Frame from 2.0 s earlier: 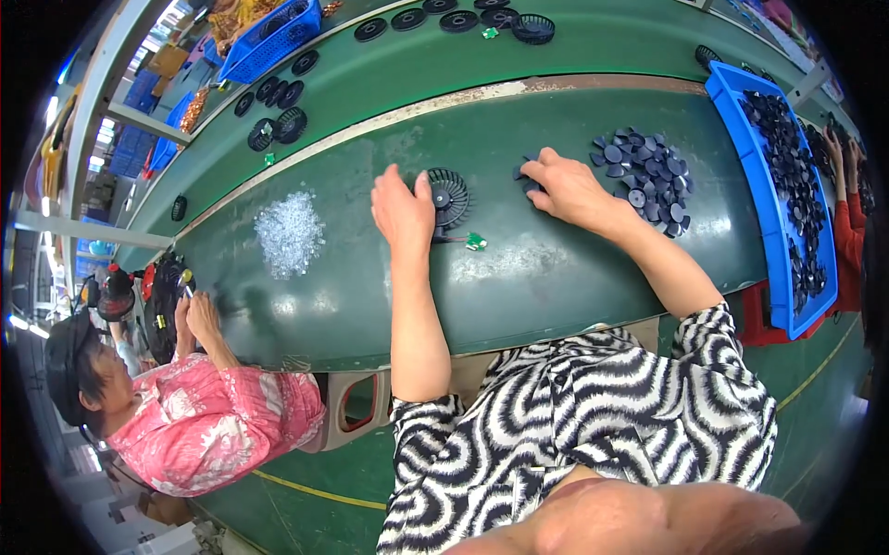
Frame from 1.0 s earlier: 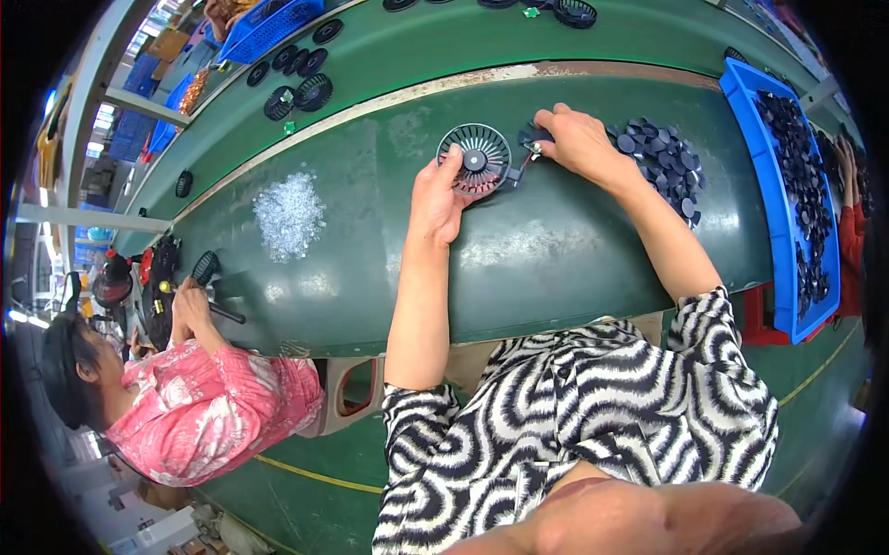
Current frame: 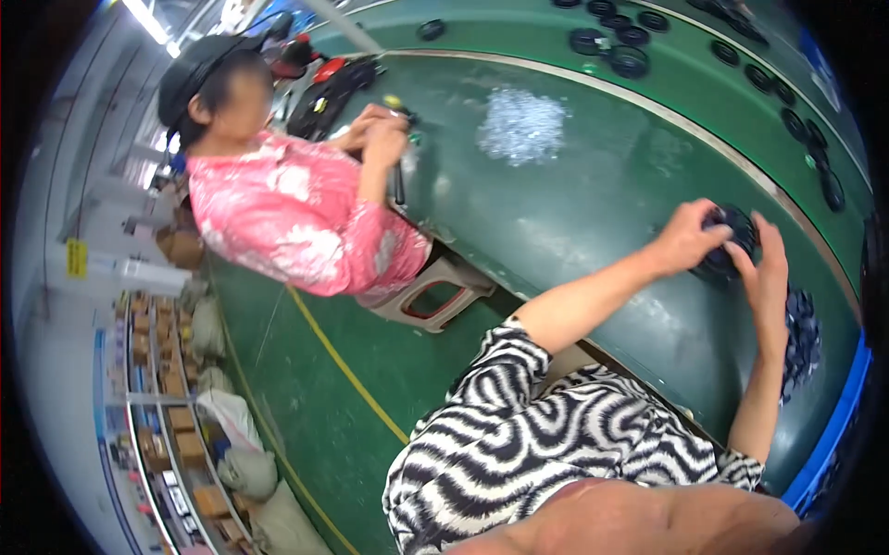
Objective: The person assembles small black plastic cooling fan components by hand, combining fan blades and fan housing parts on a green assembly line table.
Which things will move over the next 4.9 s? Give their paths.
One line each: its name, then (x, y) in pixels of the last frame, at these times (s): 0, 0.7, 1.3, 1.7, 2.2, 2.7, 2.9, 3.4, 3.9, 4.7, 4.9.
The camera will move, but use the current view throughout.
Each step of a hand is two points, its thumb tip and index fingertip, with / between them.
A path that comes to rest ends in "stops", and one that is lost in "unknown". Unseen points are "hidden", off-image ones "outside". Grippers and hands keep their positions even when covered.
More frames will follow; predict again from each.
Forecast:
black round fan housing with circuit board: (725, 243) (793, 189) (830, 242) stops
black round fan housing with circuit board: (628, 61) (628, 61) (628, 61) (628, 61) (673, 82) (715, 216) (703, 220) (724, 241) (737, 246) (795, 198) (856, 236)
black plastic fan blade: (721, 239) (793, 189) (829, 242) stops
black plastic fan blade: hidden hidden (790, 300) (753, 279) (757, 273) (761, 278) (771, 278) (783, 291) (746, 251) (796, 202) (856, 236)
left hand: (726, 233)/(719, 222) (718, 228)/(715, 219) (701, 236)/(701, 228) (711, 246)/(709, 236) (668, 99)/(670, 87) (711, 225)/(708, 205) (689, 199)/(685, 180) (703, 205)/(706, 217) (721, 228)/(720, 234) (703, 212)/(697, 203) (703, 226)/(700, 216)
right hand: (734, 248)/(745, 222) (800, 229)/(794, 224) (776, 298)/(786, 290) (718, 287)/(730, 273) (707, 282)/(723, 269) (713, 278)/(728, 263) (734, 273)/(747, 258) (758, 291)/(770, 281) (714, 258)/(727, 238) (779, 207)/(778, 216) (797, 231)/(804, 220)

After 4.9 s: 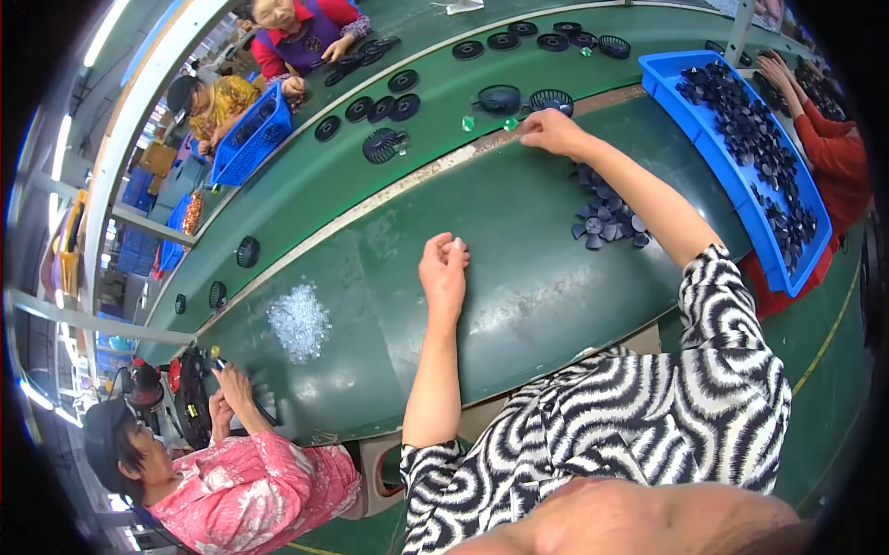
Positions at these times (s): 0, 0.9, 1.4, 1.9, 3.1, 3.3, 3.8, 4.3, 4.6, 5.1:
black round fan housing with circuit board: (382, 144) (382, 144) (382, 144) (433, 121) (461, 237) (451, 233) (462, 239) (480, 245) (462, 185) (459, 106)
black plastic fan blade: hidden (540, 199) (512, 243) (510, 243) (516, 249) (520, 249) (469, 237) (482, 241) (461, 187) (459, 107)
left hand: (458, 241)/(453, 235) (463, 246)/(457, 239) (478, 218)/(465, 202) (439, 138)/(423, 106) (461, 233)/(465, 221) (448, 230)/(454, 220) (455, 229)/(466, 227) (479, 241)/(472, 233) (468, 235)/(451, 223) (456, 245)/(447, 236)
right hand: (529, 136)/(529, 120) (536, 187)/(524, 173) (513, 241)/(505, 231) (508, 248)/(502, 239) (528, 257)/(517, 237) (529, 248)/(520, 228) (479, 249)/(466, 228) (487, 248)/(491, 235) (467, 185)/(476, 184) (474, 268)/(469, 261)

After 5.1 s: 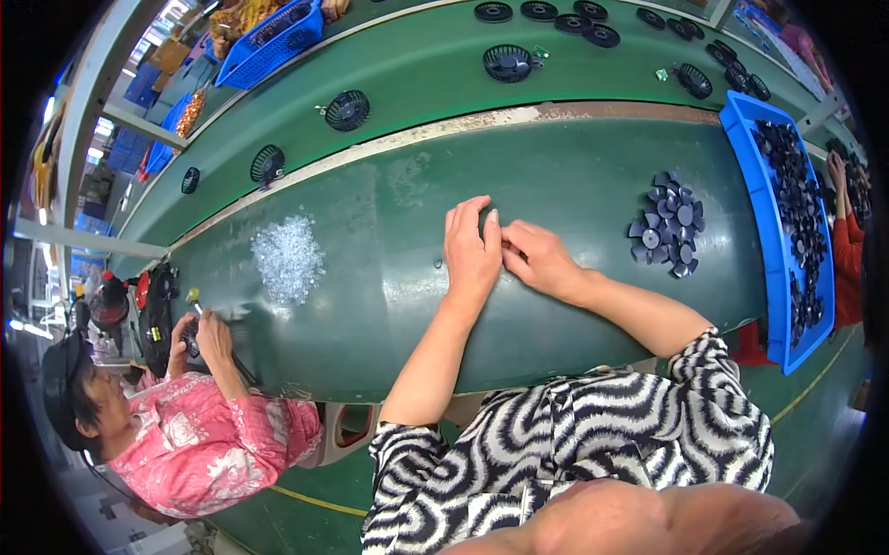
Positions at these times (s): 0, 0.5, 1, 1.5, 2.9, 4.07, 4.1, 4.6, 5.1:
black round fan housing with circuit board: (347, 110) (347, 110) (347, 110) (347, 110) (450, 158) (499, 211) (497, 214) (493, 229) (509, 250)
black round fan housing with circuit board: (267, 164) (267, 164) (267, 164) (267, 164) (376, 163) (385, 242) stops
left hand: (494, 215)/(486, 201) (463, 205)/(460, 195) (457, 202)/(455, 195) (471, 198)/(465, 184) (417, 177)/(421, 167) (487, 193)/(495, 200) (482, 195)/(492, 205) (487, 217)/(487, 213) (503, 231)/(509, 225)
right hand: (507, 246)/(505, 237) (488, 238)/(489, 233) (485, 236)/(485, 231) (498, 237)/(494, 228) (508, 251)/(504, 243) (615, 224)/(619, 198) (601, 223)/(603, 198) (604, 212)/(602, 189) (591, 201)/(599, 182)

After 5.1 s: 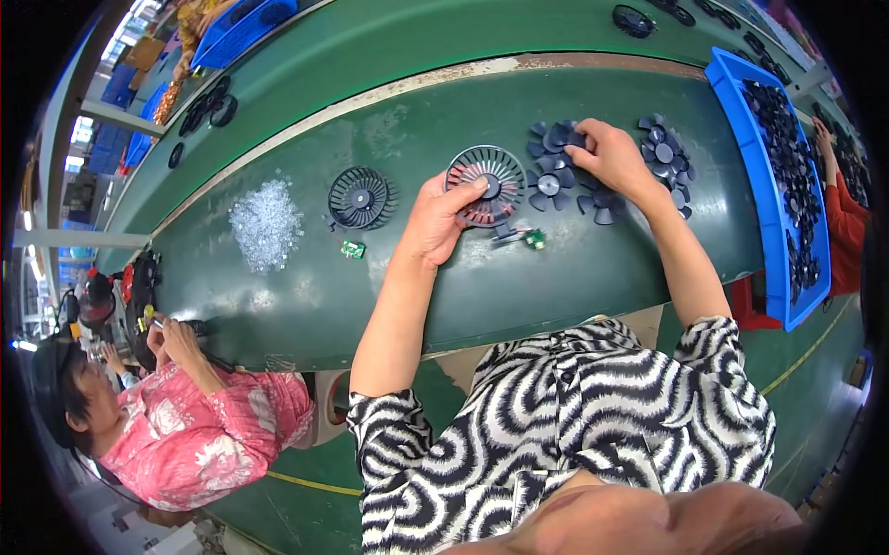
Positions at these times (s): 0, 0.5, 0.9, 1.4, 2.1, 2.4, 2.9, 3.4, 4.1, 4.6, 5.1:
black round fan housing with circuit board: (485, 186) (493, 181) (489, 184) (509, 56) (640, 18) stops
black round fan housing with circuit board: (360, 198) (360, 198) (360, 198) (371, 190) (452, 176) (448, 166) (479, 176) (482, 178) (520, 6) stops
black plastic fan blade: (569, 139) (494, 193) (490, 180) (507, 57) (636, 17) stops
black plastic fan blade: (549, 144) (549, 144) (549, 144) (549, 144) (548, 140) (546, 117) (468, 185) (474, 178) (520, 6) stops
black plastic fan blade: (549, 185) (549, 185) (549, 185) (549, 185) (549, 185) (549, 185) hidden hidden (545, 175) (535, 184) (522, 206)
left hand: (481, 179)/(487, 174) (472, 165)/(491, 171) (489, 176)/(483, 168) (367, 159)/(351, 143) (434, 160)/(436, 163) (425, 151)/(447, 157) (481, 161)/(482, 160) (487, 171)/(476, 161) (476, 167)/(468, 158) (466, 177)/(458, 164) (385, 86)/(370, 66)
right hand: (574, 151)/(580, 132) (510, 201)/(501, 170) (513, 184)/(513, 146) (522, 76)/(526, 84) (558, 150)/(562, 127) (548, 132)/(555, 101) (491, 186)/(484, 157) (500, 185)/(493, 165) (545, 188)/(539, 177) (567, 215)/(558, 179) (544, 234)/(531, 203)

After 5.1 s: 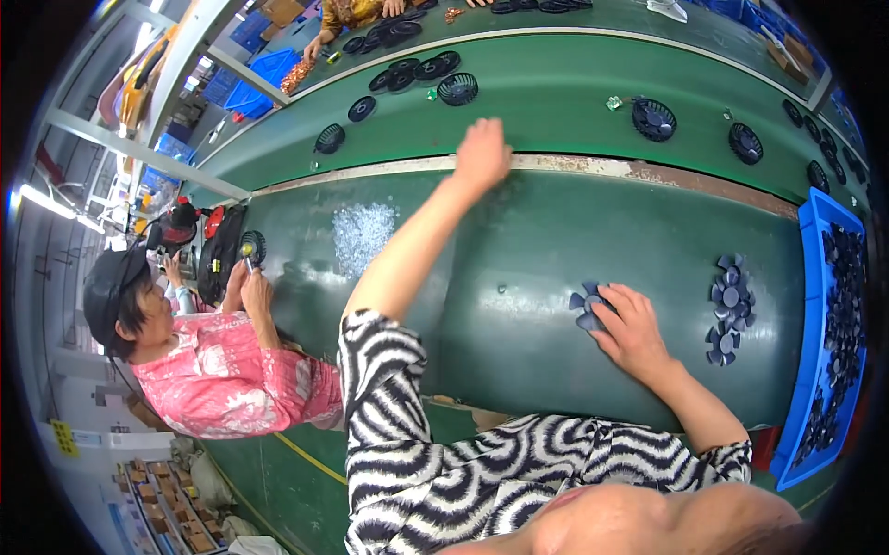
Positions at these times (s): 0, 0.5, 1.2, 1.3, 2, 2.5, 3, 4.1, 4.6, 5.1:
black round fan housing with circuit board: (457, 89) (485, 118) (519, 252) (517, 253) (560, 240) (572, 259) (574, 253) (694, 149) stops
black plastic fan blade: (592, 305) (597, 309) (641, 256) (642, 254) (635, 250) (596, 253) (574, 254) (694, 149) stops
black plastic fan blade: (648, 324) (648, 324) (648, 324) (648, 324) (648, 324) (648, 324) (648, 324) (648, 324) (636, 315) (581, 269)
black plastic fan blade: hidden hidden hidden hidden hidden hidden hidden (726, 292) (716, 277) (706, 293)
left hand: (507, 150)/(497, 126) (509, 131)/(508, 119) (519, 228)/(518, 221) (518, 227)/(517, 220) (558, 241)/(567, 235) (558, 238)/(573, 249) (568, 258)/(564, 248) (553, 270)/(552, 257) (629, 335)/(645, 298) (580, 300)/(582, 269)
right hand: (601, 336)/(599, 308) (605, 340)/(609, 308) (655, 260)/(655, 270) (655, 254)/(656, 266) (642, 265)/(637, 244) (600, 268)/(603, 240) (588, 268)/(587, 234) (765, 293)/(773, 278) (707, 293)/(717, 271) (701, 303)/(704, 275)

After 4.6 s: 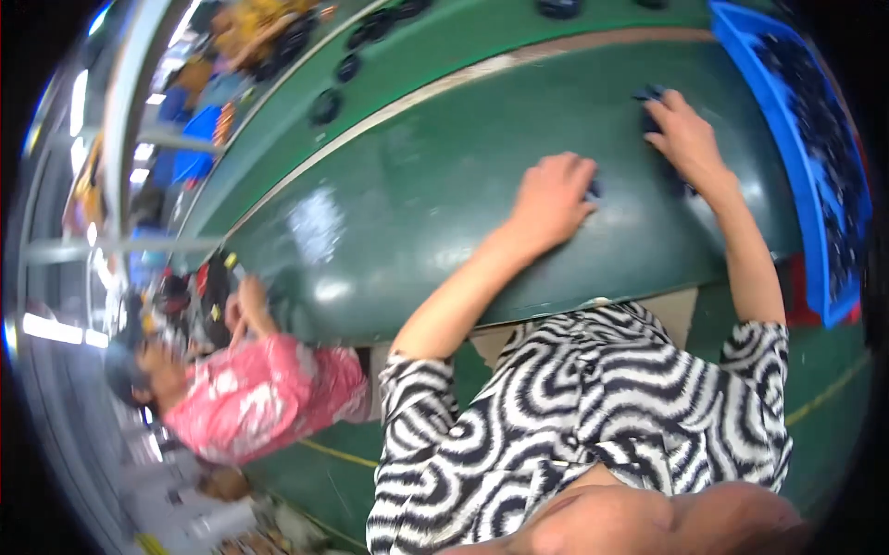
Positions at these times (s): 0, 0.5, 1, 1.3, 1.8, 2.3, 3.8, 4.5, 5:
black round fan housing with circuit board: (326, 107) (326, 107) (326, 107) (326, 107) (326, 107) (359, 86) (318, 184) stops
black plastic fan blade: (586, 186) (515, 167) (399, 203) (403, 214) (410, 231) (410, 231) (410, 231) (410, 231) hidden
black plastic fan blade: (656, 118) (645, 131) (563, 166) (477, 164) (537, 162) (431, 200) (431, 200) (431, 200) hidden
small bunch of black fan blades: (671, 132) (671, 132) (671, 132) (671, 132) (671, 132) (663, 140) (618, 155) (598, 166) (626, 158)
left hand: (588, 209)/(584, 164) (520, 194)/(505, 162) (399, 209)/(375, 193) (501, 185)/(474, 143) (425, 203)/(410, 173) (371, 102)/(354, 96) (591, 166)/(593, 141) (591, 147)/(585, 138) (556, 153)/(553, 139)
right hand: (656, 138)/(654, 111) (649, 146)/(638, 117) (600, 179)/(573, 150) (529, 176)/(519, 159) (568, 185)/(560, 157) (665, 137)/(651, 102) (605, 195)/(611, 151) (611, 173)/(602, 142) (632, 146)/(635, 123)

